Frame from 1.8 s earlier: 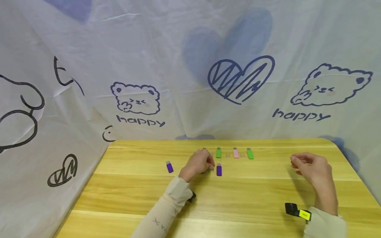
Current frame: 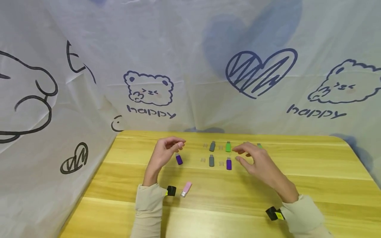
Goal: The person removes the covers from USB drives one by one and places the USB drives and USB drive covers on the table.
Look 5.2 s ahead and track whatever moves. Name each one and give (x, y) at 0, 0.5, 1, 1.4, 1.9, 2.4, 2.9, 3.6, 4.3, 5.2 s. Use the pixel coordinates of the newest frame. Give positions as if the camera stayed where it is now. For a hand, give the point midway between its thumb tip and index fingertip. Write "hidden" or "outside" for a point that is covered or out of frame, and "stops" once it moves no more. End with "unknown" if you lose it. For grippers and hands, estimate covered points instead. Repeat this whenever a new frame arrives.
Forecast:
pink USB drive: (187, 189) (187, 189) (187, 189) (185, 191) (185, 190) (198, 174) (210, 159) (217, 154) (213, 156) (211, 158)
clear USB cover: (183, 194) (183, 194) (183, 194) (183, 194) (183, 193) (193, 173) (206, 157) (214, 150) (210, 152) (208, 153)
left hand: (183, 142) (179, 141) (178, 141) (178, 141) (177, 141) (182, 142) (192, 145) (201, 147) (208, 148) (206, 149)
right hand: (231, 153) (200, 174) (183, 183) (180, 188) (182, 187) (191, 171) (205, 156) (214, 151) (211, 152) (208, 153)

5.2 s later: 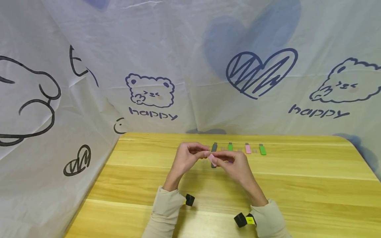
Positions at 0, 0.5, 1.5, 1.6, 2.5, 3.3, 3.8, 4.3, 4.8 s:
pink USB drive: (213, 159) (212, 159) (240, 152) (245, 153) (251, 165) stops
clear USB cover: (210, 154) (209, 155) (202, 149) (203, 149) (212, 155) (237, 163) (244, 165) stops
left hand: (207, 150) (207, 150) (199, 145) (200, 146) (210, 151) (233, 159) (241, 160) (241, 160) (232, 152)
right hand: (209, 154) (209, 155) (236, 149) (241, 149) (248, 161) (259, 158) (281, 158) (283, 160) (280, 159)

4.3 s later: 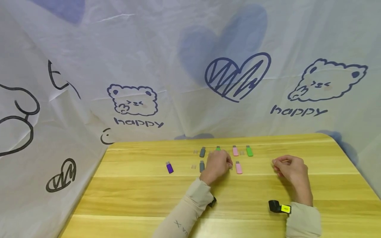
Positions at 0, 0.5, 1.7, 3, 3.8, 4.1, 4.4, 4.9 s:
purple USB drive: (170, 168) (170, 168) (170, 168) (168, 165) (171, 165) (176, 166) (186, 165) (202, 164)
clear USB cover: (168, 163) (168, 163) (168, 163) (167, 162) (168, 165) (172, 164) (181, 162) (197, 161)
left hand: (229, 162) (219, 155) (169, 145) (150, 150) (149, 146) (154, 146) (162, 146) (176, 147)
right hand: (268, 159) (265, 159) (230, 148) (168, 163) (172, 165) (174, 165) (183, 164) (197, 162)

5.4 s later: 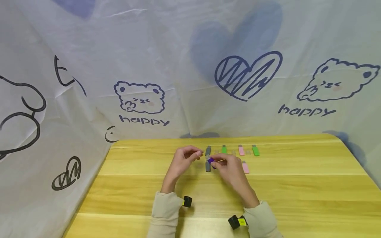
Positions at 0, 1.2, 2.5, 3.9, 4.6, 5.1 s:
purple USB drive: (211, 161) (209, 162) (249, 155) (262, 167) stops
clear USB cover: (208, 157) (206, 157) (197, 152) (208, 157) (224, 162) (252, 163)
left hand: (200, 151) (204, 153) (195, 148) (205, 154) (221, 158) (247, 159)
right hand: (208, 158) (207, 158) (246, 151) (259, 163) (270, 158) (285, 154)

